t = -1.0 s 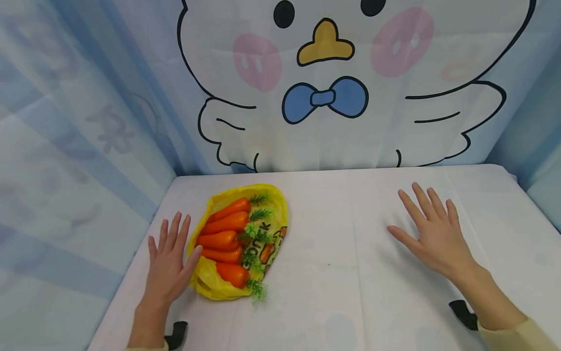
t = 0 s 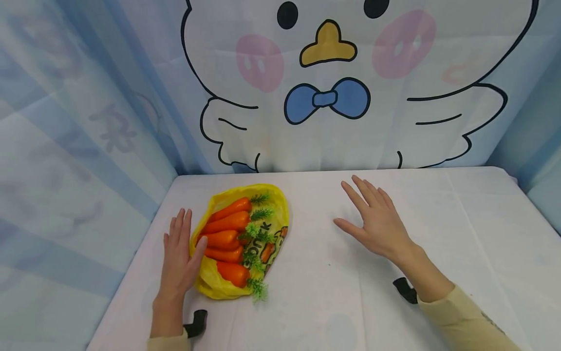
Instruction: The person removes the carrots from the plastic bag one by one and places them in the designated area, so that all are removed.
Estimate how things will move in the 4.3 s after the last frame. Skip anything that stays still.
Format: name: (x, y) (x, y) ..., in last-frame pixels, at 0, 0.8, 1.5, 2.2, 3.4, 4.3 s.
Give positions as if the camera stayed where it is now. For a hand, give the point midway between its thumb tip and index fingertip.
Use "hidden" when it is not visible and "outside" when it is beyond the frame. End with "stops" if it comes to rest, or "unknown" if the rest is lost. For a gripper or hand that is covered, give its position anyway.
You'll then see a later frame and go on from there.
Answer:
right hand: (342, 202) (304, 201) (272, 198) (247, 198) (231, 221) (236, 218)

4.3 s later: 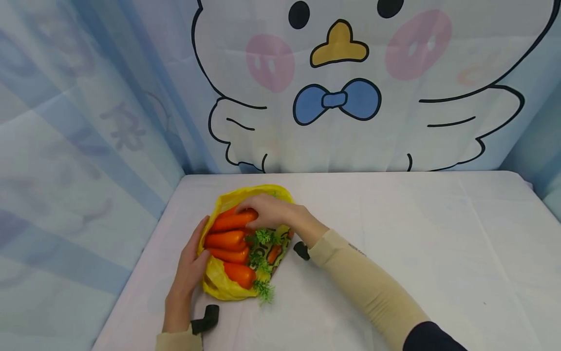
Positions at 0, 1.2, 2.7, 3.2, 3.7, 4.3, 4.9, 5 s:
orange toy carrot: (237, 220) (281, 196) (333, 197) stops
right hand: (243, 219) (291, 197) (343, 198) (343, 199) (343, 198) (339, 193) (320, 191) (316, 190)

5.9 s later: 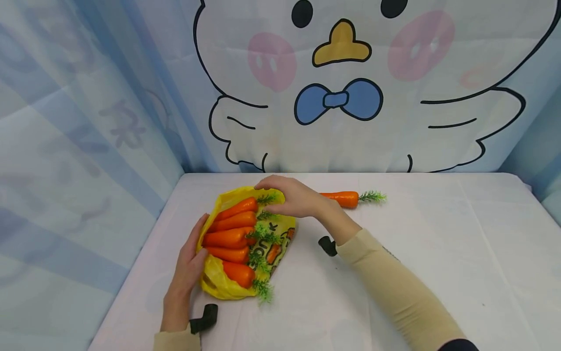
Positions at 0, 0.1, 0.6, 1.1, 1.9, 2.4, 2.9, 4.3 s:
orange toy carrot: (231, 238) (231, 238) (231, 238) (231, 238) (227, 237) (228, 236) (239, 226) (320, 210)
right hand: (262, 199) (255, 203) (230, 222) (229, 231) (230, 238) (233, 235) (252, 223) (332, 210)

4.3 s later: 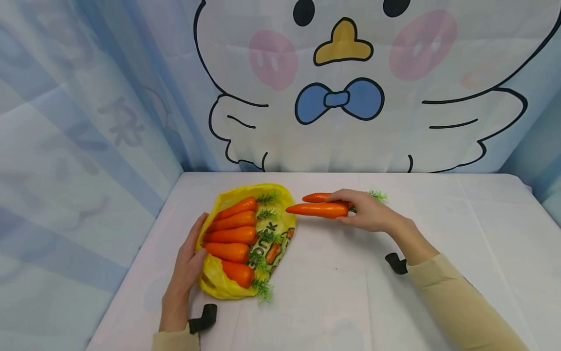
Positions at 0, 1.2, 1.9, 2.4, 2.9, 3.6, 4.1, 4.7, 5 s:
orange toy carrot: (321, 210) (336, 217) stops
right hand: (332, 210) (347, 218) (345, 215) (344, 213) (330, 211) (293, 212) (265, 227) (239, 255) (236, 265)

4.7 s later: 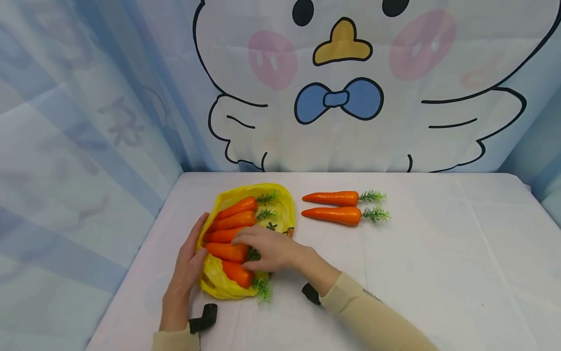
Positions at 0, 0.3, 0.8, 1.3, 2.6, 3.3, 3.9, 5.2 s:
orange toy carrot: (235, 272) (235, 272) (234, 271) (235, 272) (235, 264) (246, 240) (251, 238) (257, 235)
right hand: (239, 255) (236, 265) (232, 272) (236, 274) (243, 265) (258, 242) (266, 239) (268, 236)

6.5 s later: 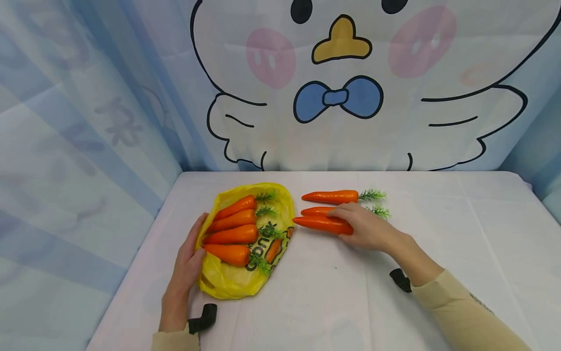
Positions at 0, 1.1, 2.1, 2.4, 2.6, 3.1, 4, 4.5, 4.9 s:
right hand: (334, 226) (344, 230) (348, 226) (335, 222) (323, 221) (291, 220) (245, 232) (233, 244) (225, 250)

